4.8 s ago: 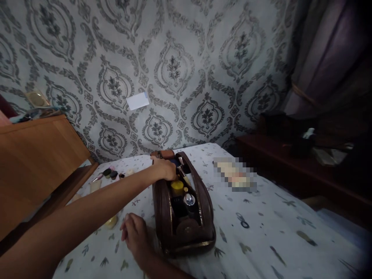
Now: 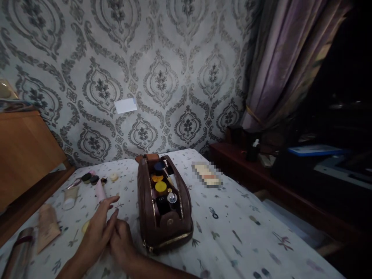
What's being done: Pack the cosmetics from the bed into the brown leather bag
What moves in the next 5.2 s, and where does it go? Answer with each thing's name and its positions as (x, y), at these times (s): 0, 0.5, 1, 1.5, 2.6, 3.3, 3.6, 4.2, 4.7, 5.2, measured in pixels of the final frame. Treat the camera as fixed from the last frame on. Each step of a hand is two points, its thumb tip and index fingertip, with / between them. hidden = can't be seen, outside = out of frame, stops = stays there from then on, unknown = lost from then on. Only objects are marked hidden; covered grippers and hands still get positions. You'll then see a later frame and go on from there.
pink cosmetic tube: (101, 192) (101, 192) (101, 192) (101, 192) (98, 188) (91, 196) (90, 197) (89, 200) (89, 197) hidden
left hand: (115, 212)/(118, 199) (83, 218)/(86, 214) (84, 215)/(89, 215) (81, 234)/(87, 223) (98, 209)/(107, 197) (91, 207)/(82, 207) (83, 211)/(78, 205) (72, 223)/(71, 215) (73, 213)/(76, 213) (86, 196)/(92, 192)

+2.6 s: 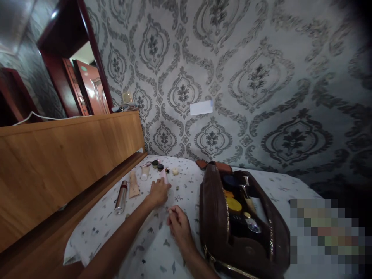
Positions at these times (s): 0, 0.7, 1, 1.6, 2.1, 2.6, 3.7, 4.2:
pink cosmetic tube: (164, 176) (157, 179) (156, 180) (155, 182) (156, 180) hidden hidden hidden
gold makeup brush: (167, 172) (167, 172) (167, 172) (167, 172) (167, 172) (167, 172) (166, 176) (167, 193)
left hand: (164, 193)/(171, 186) (159, 188)/(153, 185) (153, 188)/(151, 181) (147, 192)/(147, 186) (149, 186)/(151, 187) (157, 178)/(161, 176) (168, 173)/(169, 169) (170, 190)/(170, 180)

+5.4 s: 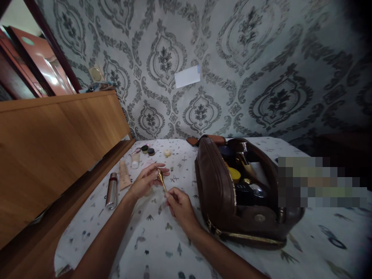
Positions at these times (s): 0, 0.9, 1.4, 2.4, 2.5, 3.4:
gold makeup brush: (163, 182) (165, 177) (172, 158) (228, 136) (228, 139) hidden
left hand: (160, 171)/(165, 166) (162, 171)/(163, 165) (168, 152)/(169, 145) (226, 137)/(229, 136) (223, 140)/(227, 140) (215, 151)/(222, 148)

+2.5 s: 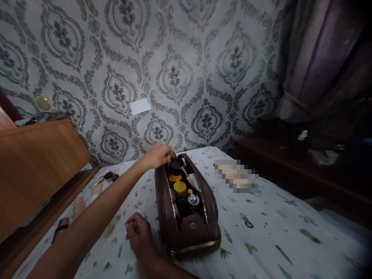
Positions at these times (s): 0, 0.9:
left hand: (168, 159)/(171, 158) (166, 169)/(172, 165)

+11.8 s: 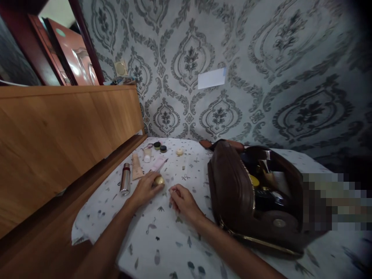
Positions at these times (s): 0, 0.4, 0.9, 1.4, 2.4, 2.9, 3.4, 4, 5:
small round cream jar: (159, 182) (174, 187) (181, 194) (181, 194) (182, 195) (182, 193) (184, 194) (181, 194) (181, 194)
gold jar lid: (159, 181) (171, 186) (180, 193) (180, 193) (180, 193) (176, 189) (177, 189) (180, 192) (180, 192)
left hand: (163, 184)/(162, 179) (174, 192)/(174, 181) (183, 198)/(182, 191) (181, 199)/(182, 188) (182, 202)/(181, 186) (178, 192)/(177, 192) (179, 194)/(178, 190) (181, 198)/(179, 188) (181, 199)/(180, 188)
right hand: (169, 190)/(169, 193) (182, 179)/(175, 187) (185, 180)/(178, 194) (185, 180)/(177, 191) (186, 180)/(179, 192) (188, 180)/(181, 194) (190, 179)/(180, 194) (186, 181)/(179, 192) (185, 181)/(179, 192)

